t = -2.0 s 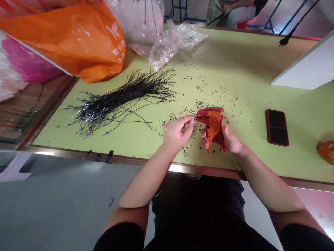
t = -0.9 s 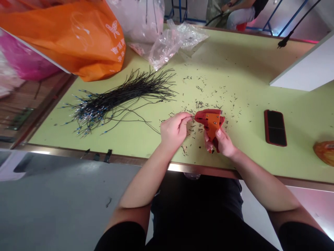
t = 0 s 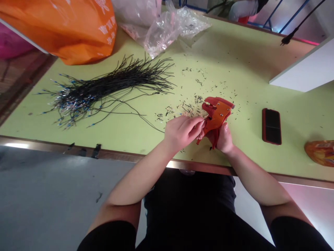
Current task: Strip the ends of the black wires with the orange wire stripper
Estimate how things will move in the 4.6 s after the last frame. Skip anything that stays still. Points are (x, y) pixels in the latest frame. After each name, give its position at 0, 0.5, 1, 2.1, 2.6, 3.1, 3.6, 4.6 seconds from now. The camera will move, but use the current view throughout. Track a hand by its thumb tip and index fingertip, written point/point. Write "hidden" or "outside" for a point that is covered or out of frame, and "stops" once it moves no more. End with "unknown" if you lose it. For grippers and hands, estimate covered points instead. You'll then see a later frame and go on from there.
single black wire: (205, 119) (206, 120) (207, 123) (205, 118) (207, 122) (209, 124) (208, 124) (196, 113)
left hand: (199, 121)/(204, 122) (201, 123)/(205, 123) (202, 126)/(205, 125) (198, 120)/(202, 122) (203, 125)/(204, 125) (204, 127)/(206, 127) (204, 128)/(208, 127) (192, 115)/(196, 114)
right hand: (227, 122)/(200, 128) (225, 122)/(201, 126) (227, 123)/(203, 128) (233, 123)/(199, 125) (229, 121)/(201, 122) (226, 121)/(203, 125) (229, 122)/(203, 132) (229, 121)/(199, 135)

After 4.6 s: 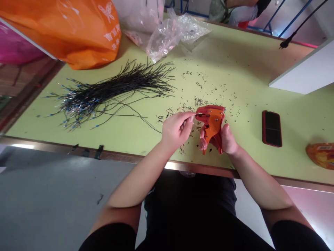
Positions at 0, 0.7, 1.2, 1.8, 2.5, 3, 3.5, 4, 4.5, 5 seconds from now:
orange wire stripper: (213, 123) (211, 124) (211, 124) (211, 123) (236, 117) (215, 121) (216, 120) (217, 119) (219, 120) (219, 122)
single black wire: (195, 115) (192, 115) (193, 117) (194, 115) (176, 103) (205, 121) (205, 122) (206, 123) (208, 126) (207, 127)
left hand: (191, 118)/(195, 116) (189, 116)/(190, 114) (190, 117)/(193, 117) (191, 117)/(193, 117) (173, 106)/(175, 105) (199, 123)/(202, 122) (200, 126)/(206, 124) (199, 126)/(205, 126) (202, 129)/(207, 129) (202, 129)/(206, 130)
right hand: (227, 123)/(199, 137) (223, 125)/(199, 138) (220, 126)/(200, 139) (218, 127)/(205, 141) (242, 126)/(217, 132) (221, 127)/(201, 135) (229, 126)/(199, 136) (227, 124)/(199, 132) (226, 125)/(202, 134) (227, 126)/(203, 136)

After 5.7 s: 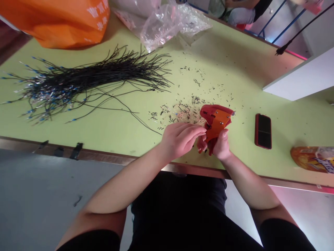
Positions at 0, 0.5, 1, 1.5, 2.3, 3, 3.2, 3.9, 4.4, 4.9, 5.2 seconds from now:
orange wire stripper: (216, 123) (216, 122) (212, 124) (212, 123) (209, 125) (211, 124) (211, 125) (222, 122) (217, 120) stops
single black wire: (206, 130) (189, 113) (194, 113) (194, 113) (193, 114) (192, 113) (191, 113) (194, 111) (207, 121) (208, 124) (204, 122)
left hand: (203, 131)/(205, 132) (186, 113)/(184, 113) (186, 116)/(192, 115) (186, 116)/(192, 115) (188, 116)/(192, 116) (188, 115)/(190, 114) (186, 113)/(188, 113) (187, 115)/(193, 113) (199, 128)/(208, 125) (199, 130)/(209, 129) (197, 127)/(205, 125)
right hand: (227, 129)/(204, 140) (235, 121)/(204, 137) (227, 124)/(198, 139) (226, 124)/(197, 136) (221, 128)/(197, 139) (224, 124)/(205, 142) (228, 130)/(202, 143) (235, 131)/(203, 132) (226, 126)/(198, 127) (225, 126)/(201, 124) (225, 127)/(198, 126)

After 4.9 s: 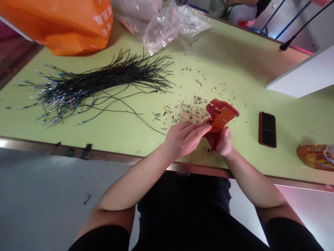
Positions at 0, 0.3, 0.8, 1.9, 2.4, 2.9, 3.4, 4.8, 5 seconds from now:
orange wire stripper: (221, 119) (222, 120) (220, 120) (220, 121) (219, 120) (214, 124) (212, 126) (233, 120) (225, 121)
single black wire: (210, 123) (206, 121) (206, 122) (210, 128) (211, 128) (195, 114) (194, 115) (186, 106) (199, 113)
left hand: (201, 129)/(211, 128) (199, 126)/(207, 125) (198, 126)/(208, 124) (203, 131)/(211, 132) (204, 131)/(210, 131) (192, 117)/(193, 116) (191, 116)/(192, 116) (182, 112)/(185, 109) (193, 118)/(196, 115)
right hand: (228, 125)/(203, 123) (228, 126)/(201, 126) (226, 127)/(200, 130) (223, 127)/(206, 136) (224, 126)/(208, 135) (229, 125)/(201, 138) (225, 127)/(199, 138) (237, 129)/(212, 134) (229, 130)/(206, 132)

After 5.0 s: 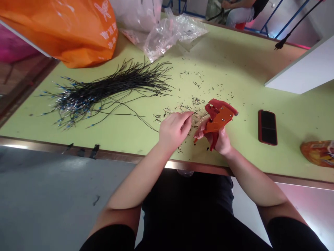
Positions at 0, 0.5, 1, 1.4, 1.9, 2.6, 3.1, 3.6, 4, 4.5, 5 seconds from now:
orange wire stripper: (219, 119) (214, 119) (216, 119) (216, 119) (216, 119) (217, 119) (213, 123) (208, 126) (207, 126) (209, 124) (218, 125)
single black wire: (195, 112) (203, 120) (203, 121) (201, 123) (203, 124) (204, 126) (192, 117) (190, 117) (190, 117) (190, 116) (175, 111)
left hand: (189, 117)/(192, 115) (197, 126)/(201, 124) (198, 127)/(202, 126) (196, 126)/(200, 125) (199, 128)/(201, 128) (200, 129)/(202, 129) (188, 118)/(191, 118) (188, 119)/(190, 119) (187, 119)/(189, 119) (187, 118)/(188, 119) (172, 114)/(178, 117)
right hand: (223, 127)/(203, 130) (218, 124)/(199, 126) (220, 125)/(201, 126) (221, 127)/(201, 133) (217, 125)/(203, 135) (216, 124)/(207, 136) (227, 122)/(202, 138) (220, 128)/(198, 142) (217, 126)/(200, 142) (217, 128)/(206, 142) (228, 131)/(208, 141)

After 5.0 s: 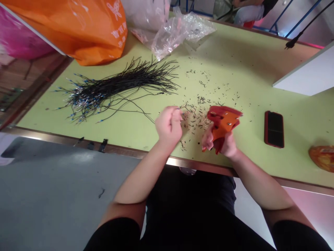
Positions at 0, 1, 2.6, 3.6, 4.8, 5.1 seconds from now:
orange wire stripper: (223, 124) (217, 119) (218, 119) (219, 120) (214, 126) (213, 126)
single black wire: (181, 109) (203, 123) (202, 123) (206, 125) (196, 118) (196, 120)
left hand: (178, 112)/(184, 115) (202, 125)/(196, 133) (200, 124)/(196, 132) (204, 128)/(198, 136) (195, 119)/(192, 126) (195, 121)/(191, 128)
right hand: (234, 131)/(212, 140) (226, 124)/(200, 127) (230, 124)/(199, 129) (221, 125)/(201, 131) (227, 124)/(207, 143) (222, 125)/(208, 144)

